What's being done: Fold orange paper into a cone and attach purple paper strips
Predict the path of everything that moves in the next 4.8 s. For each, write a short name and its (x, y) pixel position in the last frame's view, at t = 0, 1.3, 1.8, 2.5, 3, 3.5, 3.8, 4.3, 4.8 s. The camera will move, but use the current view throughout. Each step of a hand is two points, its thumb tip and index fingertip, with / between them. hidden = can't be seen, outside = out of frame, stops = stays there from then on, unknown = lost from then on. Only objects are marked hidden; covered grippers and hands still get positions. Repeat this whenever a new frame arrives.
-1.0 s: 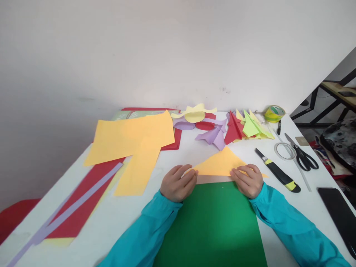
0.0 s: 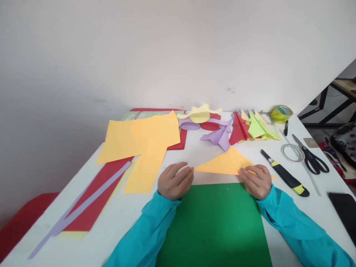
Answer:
orange paper triangle: (231, 162) (231, 163) (230, 166) (220, 172) (216, 169) (217, 164) (216, 166) (216, 167) (215, 159)
left hand: (193, 171)/(195, 174) (193, 172)/(195, 172) (204, 177)/(204, 179) (223, 190)/(222, 191) (209, 180)/(210, 181) (185, 169)/(188, 169) (183, 171)/(177, 179) (182, 171)/(174, 182) (181, 168)/(174, 182)
right hand: (242, 175)/(238, 174) (243, 176)/(238, 174) (240, 179)/(235, 178) (229, 192)/(224, 188) (239, 180)/(237, 179) (248, 177)/(243, 174) (250, 176)/(245, 173) (250, 175)/(248, 173) (255, 169)/(253, 166)

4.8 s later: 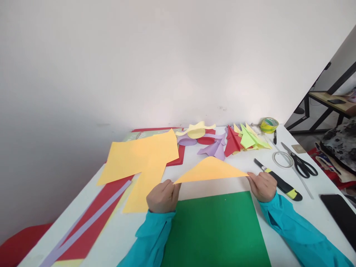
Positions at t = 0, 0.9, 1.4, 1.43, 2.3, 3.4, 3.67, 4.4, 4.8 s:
orange paper triangle: (211, 170) (219, 178) (223, 180) (223, 180) (221, 186) (222, 188) stops
left hand: (181, 181)/(174, 196) (225, 200)/(230, 202) (229, 202)/(231, 195) (229, 202)/(231, 196) (227, 209)/(229, 194) (231, 208)/(226, 206) (230, 207)/(225, 205) (230, 211)/(225, 206) (230, 212)/(224, 207)
right hand: (248, 177)/(246, 173) (229, 185)/(231, 190) (228, 187)/(231, 186) (229, 186)/(232, 187) (233, 179)/(237, 186) (241, 169)/(241, 182) (241, 170)/(241, 176) (246, 164)/(249, 174) (250, 162)/(251, 175)

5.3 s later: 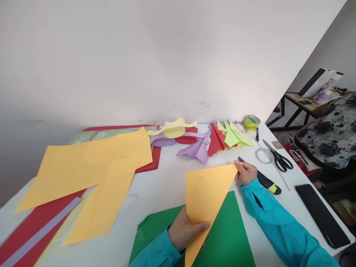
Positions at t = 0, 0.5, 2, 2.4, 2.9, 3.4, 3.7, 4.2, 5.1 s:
left hand: (215, 223)/(208, 214) (214, 221)/(207, 214) (214, 217)/(208, 214) (215, 215)/(208, 216) stops
right hand: (235, 161)/(236, 171) (243, 158)/(232, 167) (231, 165)/(230, 174) (229, 165)/(231, 175) (227, 168)/(227, 174) (226, 169)/(226, 177) (225, 171)/(225, 177) (224, 171)/(225, 176) (223, 173)/(223, 182)

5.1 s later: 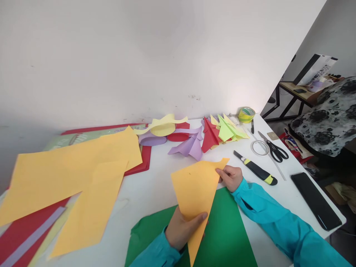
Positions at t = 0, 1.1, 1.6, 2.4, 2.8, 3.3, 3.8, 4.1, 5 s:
orange paper triangle: (195, 192) (195, 191) (194, 191) (195, 191) (196, 191) (195, 191) (202, 168) (208, 170) (208, 175)
left hand: (211, 211)/(206, 214) (210, 210)/(206, 213) (210, 210)/(206, 211) (211, 210)/(206, 211) (211, 210)/(207, 213) (209, 208)/(206, 212) (169, 192)/(191, 192) (206, 199)/(206, 192) (203, 192)/(207, 211)
right hand: (217, 169)/(218, 178) (213, 174)/(213, 178) (213, 174)/(218, 184) (212, 176)/(214, 181) (215, 173)/(216, 183) (211, 177)/(215, 186) (215, 172)/(217, 179) (212, 186)/(214, 200) (207, 192)/(209, 215)

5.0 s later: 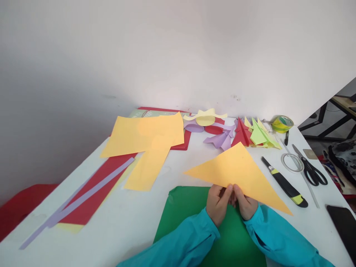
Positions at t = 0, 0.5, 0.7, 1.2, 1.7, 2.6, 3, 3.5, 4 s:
orange paper triangle: (238, 171) (242, 175) (245, 184) (246, 237) (244, 240) (236, 243) (236, 242) (236, 240) (235, 243)
left hand: (233, 183)/(233, 202) (229, 178)/(229, 204) (227, 176)/(229, 191) (240, 216)/(238, 226) (238, 198)/(236, 216) (237, 187)/(235, 198) (236, 185)/(235, 194) (237, 186)/(236, 196) (236, 188)/(236, 198)

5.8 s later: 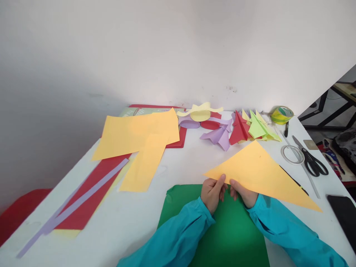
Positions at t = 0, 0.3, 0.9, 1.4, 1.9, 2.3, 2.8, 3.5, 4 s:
orange paper triangle: (258, 171) (260, 172) (250, 167) (245, 167) (243, 168) (239, 167) (234, 167) (233, 166) (229, 162)
left hand: (225, 173)/(227, 191) (214, 170)/(221, 187) (222, 173)/(223, 189) (228, 178)/(228, 191) (228, 180)/(231, 193) (229, 181)/(231, 189) (228, 179)/(229, 194) (229, 181)/(231, 190) (226, 178)/(230, 180)

